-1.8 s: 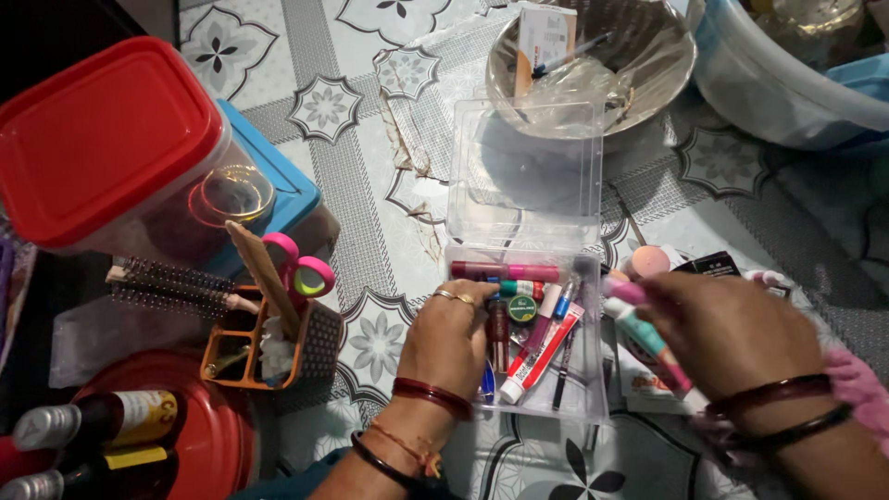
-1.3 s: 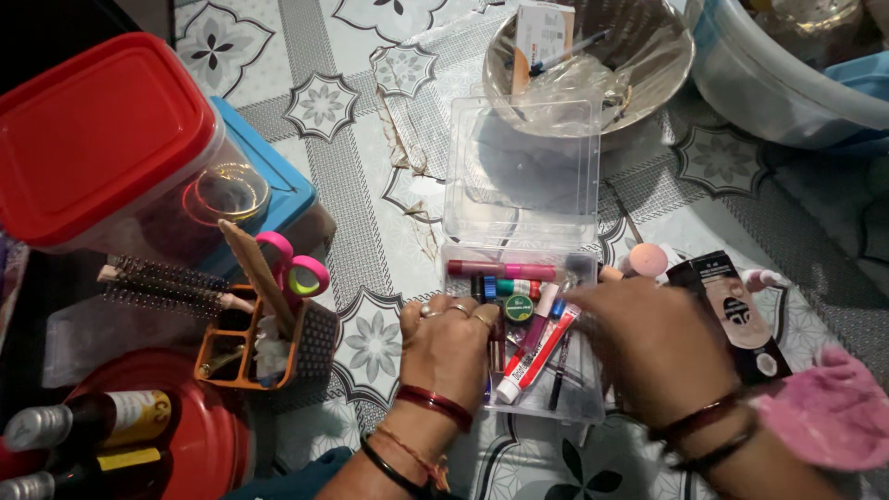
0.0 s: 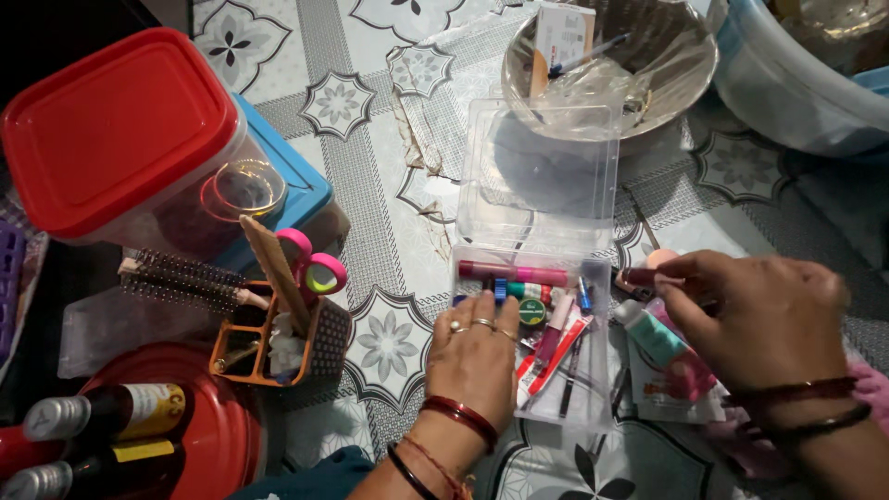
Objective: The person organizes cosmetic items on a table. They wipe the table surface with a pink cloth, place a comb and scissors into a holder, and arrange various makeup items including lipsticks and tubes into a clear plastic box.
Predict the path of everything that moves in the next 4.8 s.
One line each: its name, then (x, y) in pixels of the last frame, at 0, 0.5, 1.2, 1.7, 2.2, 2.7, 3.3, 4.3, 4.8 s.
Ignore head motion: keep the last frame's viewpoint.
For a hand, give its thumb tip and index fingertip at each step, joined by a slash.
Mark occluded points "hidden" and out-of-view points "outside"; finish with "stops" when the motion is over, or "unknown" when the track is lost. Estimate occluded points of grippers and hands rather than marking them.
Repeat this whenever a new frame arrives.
maroon lip gloss with metallic cap: (653, 279) (643, 296) (636, 296) stops
small round blue container: (460, 300) hidden hidden (571, 319) (693, 294) stops
black mascara tube: hidden hidden hidden hidden hidden (562, 325) (654, 286) (611, 225) (611, 225)
small green-lidded jar: (531, 311) (531, 311) (531, 311) (531, 311) (531, 311) (531, 311) (531, 311) (531, 311) (501, 320)
left hand: (500, 348)/(508, 298) (479, 342)/(490, 302) (482, 338)/(497, 304) (508, 319)/(511, 264) (495, 342)/(501, 334) (547, 335)/(541, 286) (483, 381)/(483, 340) (477, 357)/(480, 358) (484, 355)/(499, 354)
right hand: (658, 288)/(669, 278) (653, 310)/(655, 295) (574, 345)/(550, 294) (562, 343)/(562, 297) (681, 316)/(681, 282) (576, 339)/(571, 301) (700, 316)/(715, 290) (703, 293)/(707, 271) (664, 301)/(662, 282)

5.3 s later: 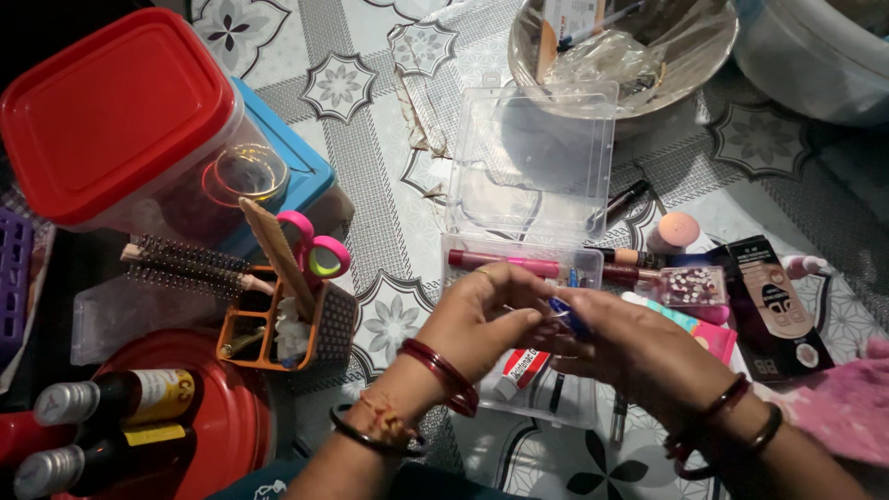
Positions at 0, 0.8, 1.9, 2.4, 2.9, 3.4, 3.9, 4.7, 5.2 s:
red and white gel tube: (522, 368) (522, 368) (532, 321) (540, 306) (538, 309) (539, 313) (608, 235) (589, 264) (519, 324)
small green-lidded jar: (553, 312) (624, 330) hidden hidden hidden hidden hidden hidden hidden
small foil pill strip: hidden hidden hidden (485, 324) (481, 320) (481, 321) (491, 313) (517, 300) (500, 283)
left hand: (536, 317)/(555, 298) (532, 382)/(517, 322) (518, 293)/(534, 304) (502, 264)/(509, 257) (478, 255)/(499, 263) (480, 260)/(499, 277) (510, 312)/(506, 288) (515, 307)/(529, 287) (523, 292)/(535, 269)
right hand: (587, 299)/(542, 293) (626, 361)/(620, 340) (575, 345)/(556, 299) (570, 334)/(555, 350) (568, 343)/(548, 346) (567, 355)/(537, 338) (635, 263)/(613, 265) (610, 285)/(592, 275) (572, 310)/(562, 265)

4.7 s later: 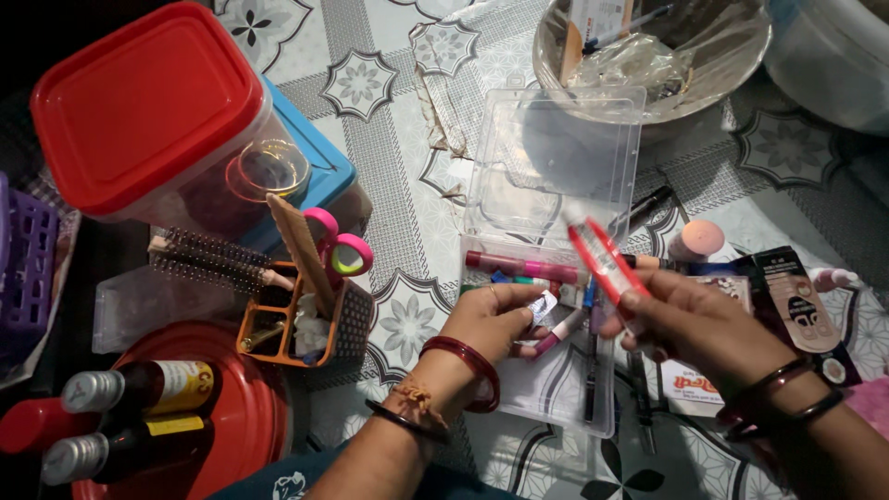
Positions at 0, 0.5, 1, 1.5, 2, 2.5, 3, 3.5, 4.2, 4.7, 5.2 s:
red and white gel tube: (608, 269) (533, 326) (533, 326) (533, 326) (533, 326) (533, 326) (533, 326) (533, 326) (533, 326) (533, 326) (513, 303)
small foil pill strip: (542, 306) (541, 292) (517, 178) (314, 97) (314, 97) (314, 97) (314, 97) hidden hidden hidden hidden
left hand: (531, 310)/(546, 291) (544, 296)/(556, 273) (521, 301)/(518, 251) (505, 301)/(517, 285) (486, 304)/(497, 283) (493, 298)/(494, 273) (460, 279)/(477, 255) (463, 283)/(474, 258) (471, 285)/(483, 258) stops
right hand: (630, 292)/(610, 280) (593, 316)/(583, 270) (601, 175)/(598, 175) (524, 291)/(529, 278) (534, 240)/(533, 211) (523, 192)/(505, 185) (534, 256)/(528, 237) (534, 260)/(550, 220) (550, 190)/(543, 178) (557, 244)/(548, 226) (523, 334)/(533, 284)

